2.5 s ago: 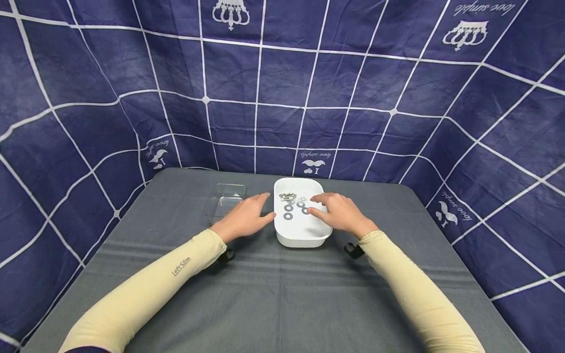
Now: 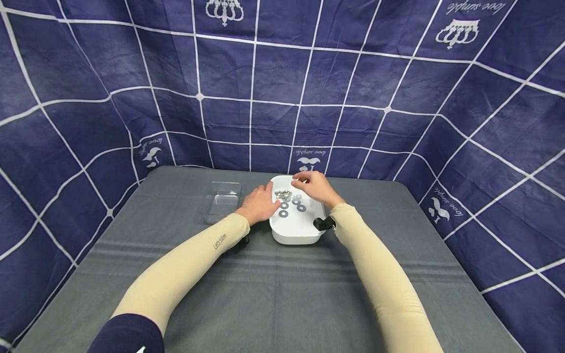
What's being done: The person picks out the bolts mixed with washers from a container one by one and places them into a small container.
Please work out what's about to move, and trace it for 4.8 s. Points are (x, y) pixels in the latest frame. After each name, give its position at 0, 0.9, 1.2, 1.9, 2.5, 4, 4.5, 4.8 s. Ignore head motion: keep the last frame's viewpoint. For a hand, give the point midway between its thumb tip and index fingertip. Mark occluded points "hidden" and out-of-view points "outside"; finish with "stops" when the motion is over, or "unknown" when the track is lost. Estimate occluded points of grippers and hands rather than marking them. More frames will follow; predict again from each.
right hand: (289, 181) (285, 186) (285, 189) (286, 193) (288, 194) stops

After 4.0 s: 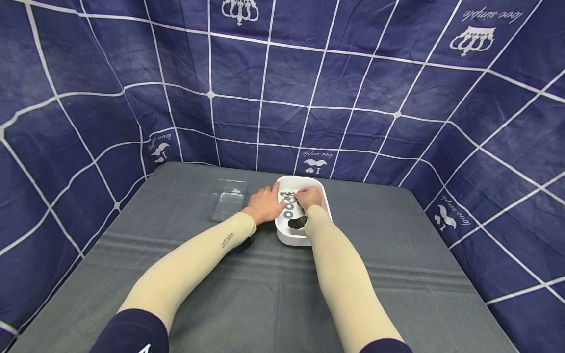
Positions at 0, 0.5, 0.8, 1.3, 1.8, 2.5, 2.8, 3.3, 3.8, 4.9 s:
small metal bolt: hidden hidden hidden (295, 195) (294, 186) (291, 178) (287, 176) (278, 174) (266, 174) (242, 179)
left hand: (277, 193) (277, 193) (277, 193) (277, 193) (277, 193) (273, 189) (267, 186) (256, 184) (241, 184) (212, 188)
right hand: (293, 196) (294, 197) (296, 197) (299, 196) (297, 189) (291, 179) (288, 177) (278, 175) (265, 175) (241, 181)

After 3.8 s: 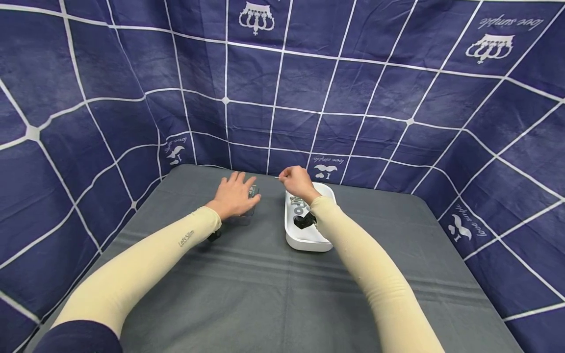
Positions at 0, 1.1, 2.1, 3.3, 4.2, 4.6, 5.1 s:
small metal bolt: (277, 177) (254, 183) (244, 188) (247, 194) (253, 199) stops
left hand: (253, 187) (225, 191) (223, 195) (227, 196) (228, 196) (230, 193) (238, 188)
right hand: (276, 179) (252, 184) (242, 189) (244, 188) (262, 187) (270, 187) (282, 187)

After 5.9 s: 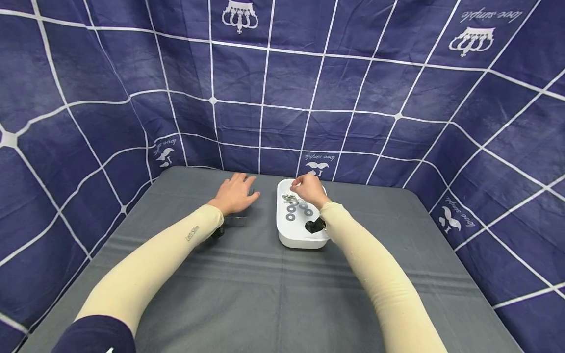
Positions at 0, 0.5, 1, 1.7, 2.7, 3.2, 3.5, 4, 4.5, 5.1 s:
left hand: (253, 185) (264, 187) (273, 190) (278, 194) stops
right hand: (289, 188) (293, 191) (295, 194) (294, 196) (295, 201) (295, 203) (295, 204) (294, 206) (295, 205) (298, 203)

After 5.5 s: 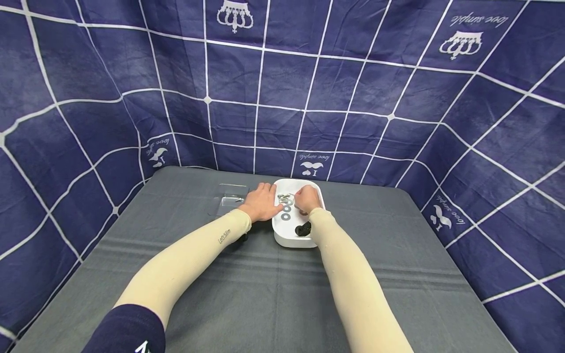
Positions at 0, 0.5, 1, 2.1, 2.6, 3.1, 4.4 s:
small metal bolt: (291, 195) (290, 190) (288, 185) (266, 181) (251, 181) (240, 185) (230, 193)
left hand: (275, 195) (275, 196) (271, 193) (235, 188) (223, 191) (216, 192) (211, 196)
right hand: (295, 200) (291, 193) (289, 188) (266, 182) (252, 183) (240, 186) (226, 190)

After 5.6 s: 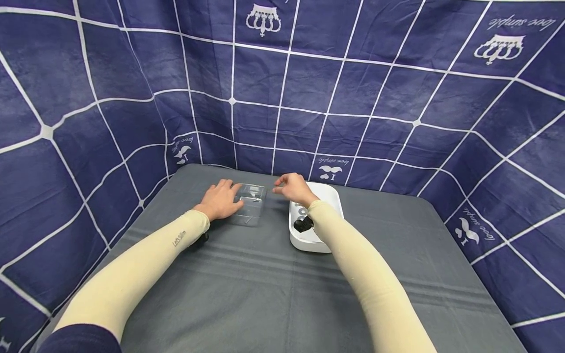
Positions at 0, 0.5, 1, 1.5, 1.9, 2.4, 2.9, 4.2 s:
left hand: (237, 194) (245, 192) (254, 191) unknown
right hand: (271, 189) (281, 188) (290, 189) (300, 191) (305, 194) (310, 197) (309, 198) (305, 204)

